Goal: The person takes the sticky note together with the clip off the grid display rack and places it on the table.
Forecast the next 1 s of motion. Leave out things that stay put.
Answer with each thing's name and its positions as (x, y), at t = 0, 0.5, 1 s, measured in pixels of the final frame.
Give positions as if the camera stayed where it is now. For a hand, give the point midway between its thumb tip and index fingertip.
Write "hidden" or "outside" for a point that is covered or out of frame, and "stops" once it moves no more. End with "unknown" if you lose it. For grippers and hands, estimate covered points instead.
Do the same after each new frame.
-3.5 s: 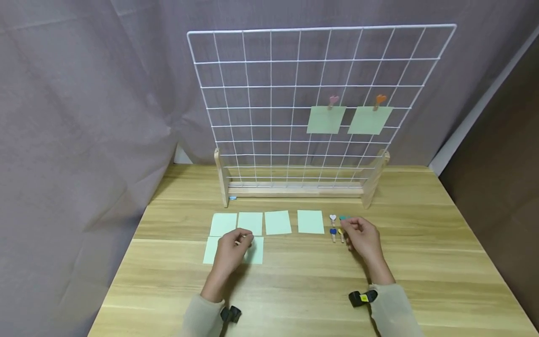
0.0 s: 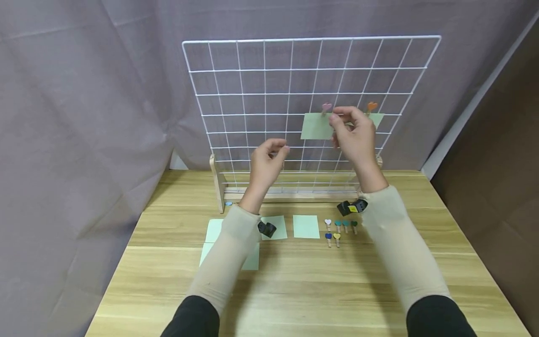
left hand: (297, 145) (301, 136) (307, 132)
right hand: (340, 114) (337, 104) (332, 103)

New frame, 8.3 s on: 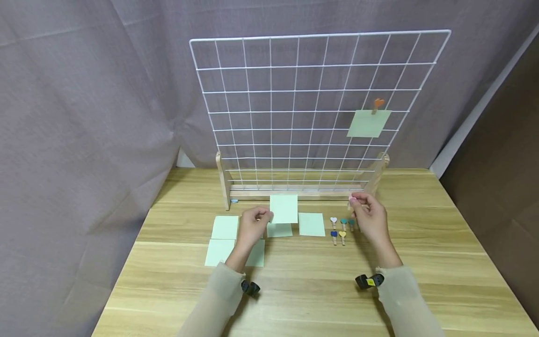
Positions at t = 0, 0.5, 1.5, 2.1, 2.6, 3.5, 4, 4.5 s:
light green sticky note: (284, 209) (284, 221) (282, 237) (282, 245) (283, 250) stops
pink heart clip: (351, 201) (351, 211) (352, 227) (352, 231) stops
left hand: (281, 213) (282, 224) (280, 241) (281, 248) (281, 249) (281, 251) (282, 251) (278, 242)
right hand: (359, 197) (361, 206) (362, 220) (361, 225) (359, 227) (358, 233) (359, 233) (361, 230)

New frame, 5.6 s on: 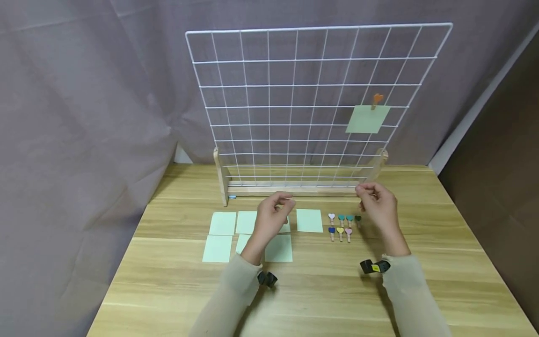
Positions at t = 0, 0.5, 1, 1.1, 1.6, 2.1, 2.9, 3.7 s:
left hand: (303, 199) (308, 184) (314, 175) (314, 174) (317, 166) (320, 162) (337, 147) (352, 132)
right hand: (365, 188) (367, 184) (372, 174) (373, 171) (376, 155) (380, 138) (386, 112) (384, 94)

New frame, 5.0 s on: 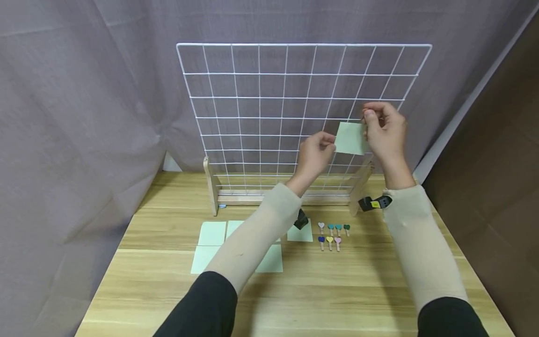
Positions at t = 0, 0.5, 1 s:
light green sticky note: (351, 139) (346, 145) (336, 154)
orange heart clip: (365, 113) (367, 120) (366, 126)
left hand: (343, 142) (336, 151) (326, 160)
right hand: (373, 109) (373, 113) (373, 122)

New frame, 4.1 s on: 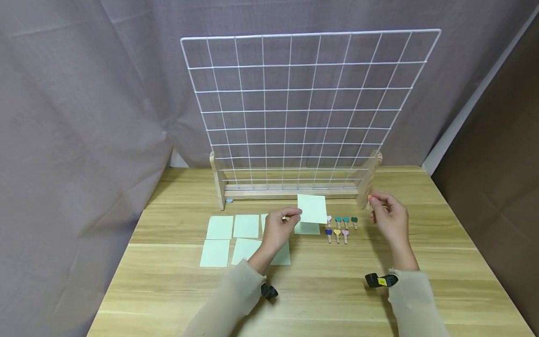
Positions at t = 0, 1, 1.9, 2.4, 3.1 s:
light green sticky note: (312, 209) (310, 234) (311, 247) stops
orange heart clip: (370, 200) (361, 218) (353, 232) stops
left hand: (309, 213) (308, 235) (310, 248) (311, 249) (311, 256)
right hand: (379, 196) (369, 215) (361, 228) stops

